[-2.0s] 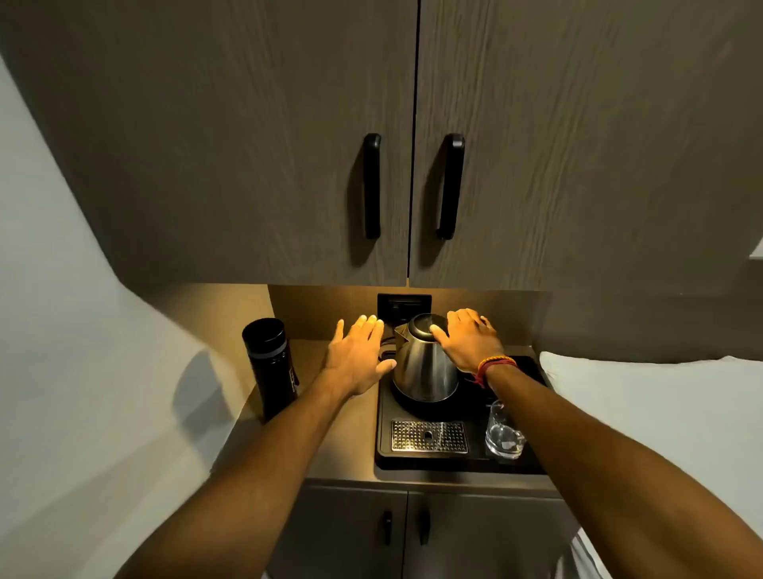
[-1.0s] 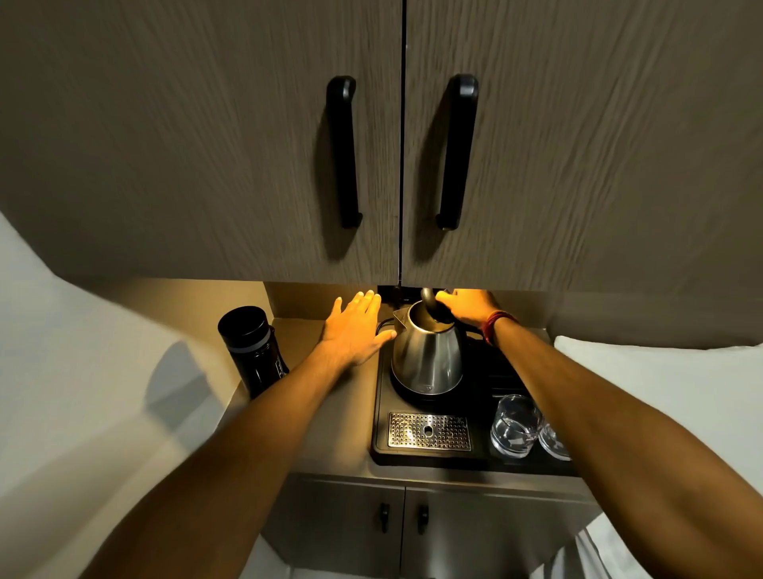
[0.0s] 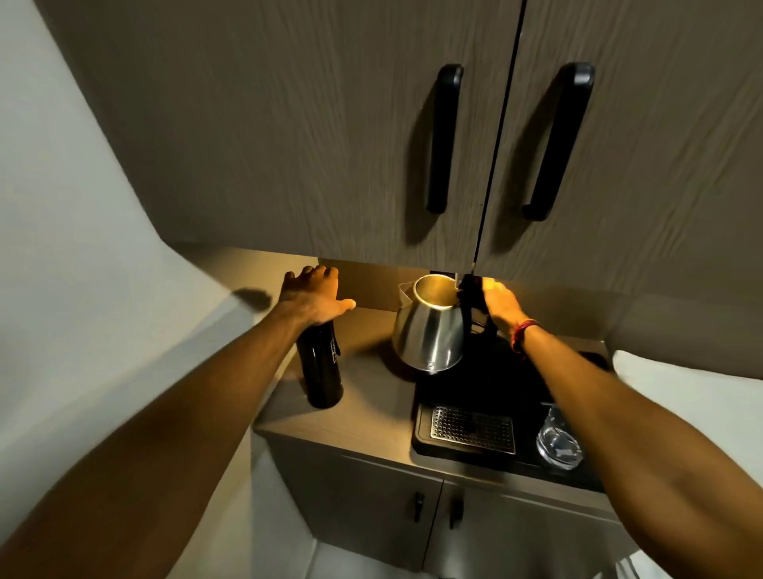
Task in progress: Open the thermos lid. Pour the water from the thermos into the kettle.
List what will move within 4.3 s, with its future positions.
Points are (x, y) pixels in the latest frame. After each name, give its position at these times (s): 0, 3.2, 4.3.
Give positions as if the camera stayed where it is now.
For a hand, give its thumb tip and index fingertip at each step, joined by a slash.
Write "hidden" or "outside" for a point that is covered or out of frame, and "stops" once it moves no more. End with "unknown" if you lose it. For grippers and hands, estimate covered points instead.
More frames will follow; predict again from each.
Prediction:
stainless steel electric kettle: (430, 326) (371, 352) (371, 352)
black thermos bottle: (320, 355) (317, 354) (304, 340)
left hand: (352, 303)/(332, 275) (338, 350)/(316, 323) (341, 340)/(317, 312)
right hand: (489, 299)/(484, 308) (402, 325)/(397, 294) (404, 325)/(398, 294)

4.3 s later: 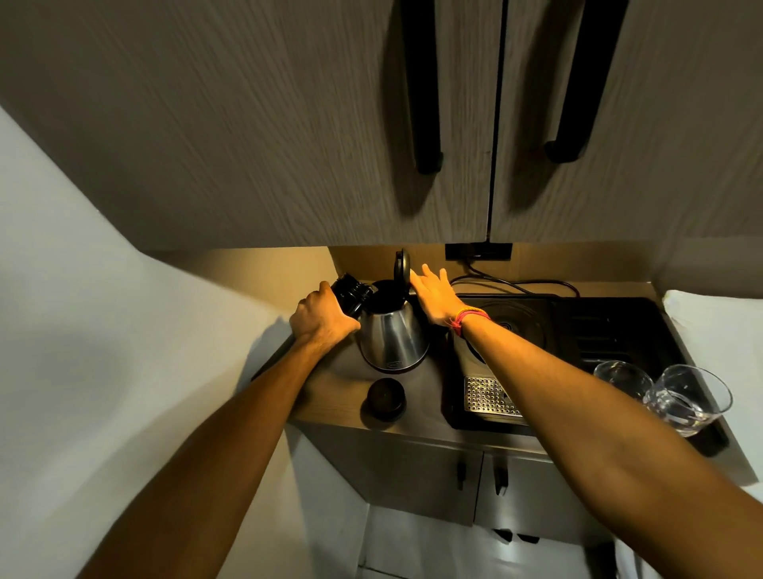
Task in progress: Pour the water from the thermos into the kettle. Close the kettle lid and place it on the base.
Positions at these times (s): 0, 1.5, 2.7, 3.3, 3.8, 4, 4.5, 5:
black thermos bottle: (317, 331) (334, 336) (308, 337) stops
round black thermos cap: (385, 399) (385, 399) (385, 399) (385, 399) (392, 398) (393, 401) (293, 284) (291, 288)
left hand: (357, 324)/(328, 298) (369, 319)/(337, 296) (376, 362)/(357, 351) (381, 334)/(368, 285) (406, 401)/(376, 371) (412, 413)/(384, 373) (317, 291)/(278, 262) (349, 306)/(317, 255)
right hand: (423, 298)/(412, 265) (428, 305)/(411, 271) (384, 299)/(389, 273) (385, 305)/(390, 279) (398, 350)/(395, 313) (392, 345)/(391, 310) (385, 307)/(391, 273) (397, 307)/(407, 280)

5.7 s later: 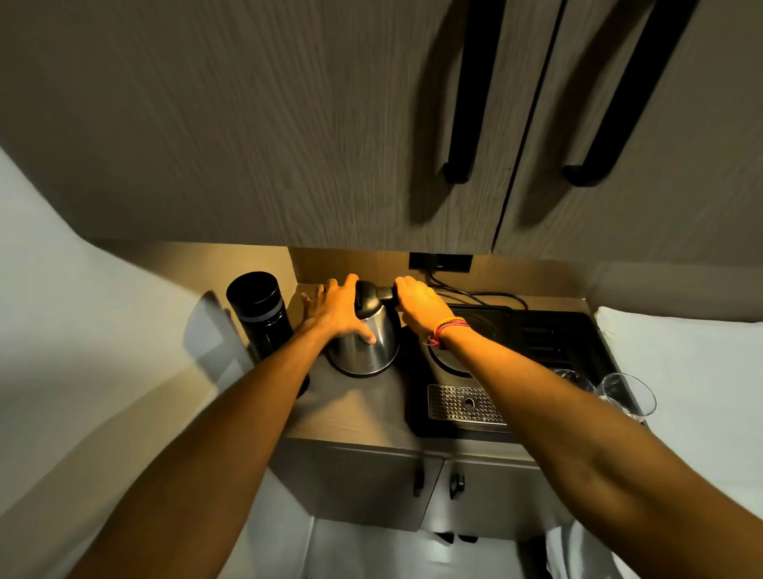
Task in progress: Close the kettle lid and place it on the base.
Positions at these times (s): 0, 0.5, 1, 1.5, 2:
stainless steel electric kettle: (364, 332) (449, 308) (475, 318) (478, 322) (487, 326)
left hand: (373, 344)/(354, 286) (463, 318)/(440, 255) (496, 323)/(475, 261) (495, 322)/(468, 260) (493, 321)/(473, 272)
right hand: (407, 304)/(406, 298) (503, 285)/(494, 279) (537, 300)/(521, 284) (525, 304)/(536, 269) (552, 327)/(544, 278)

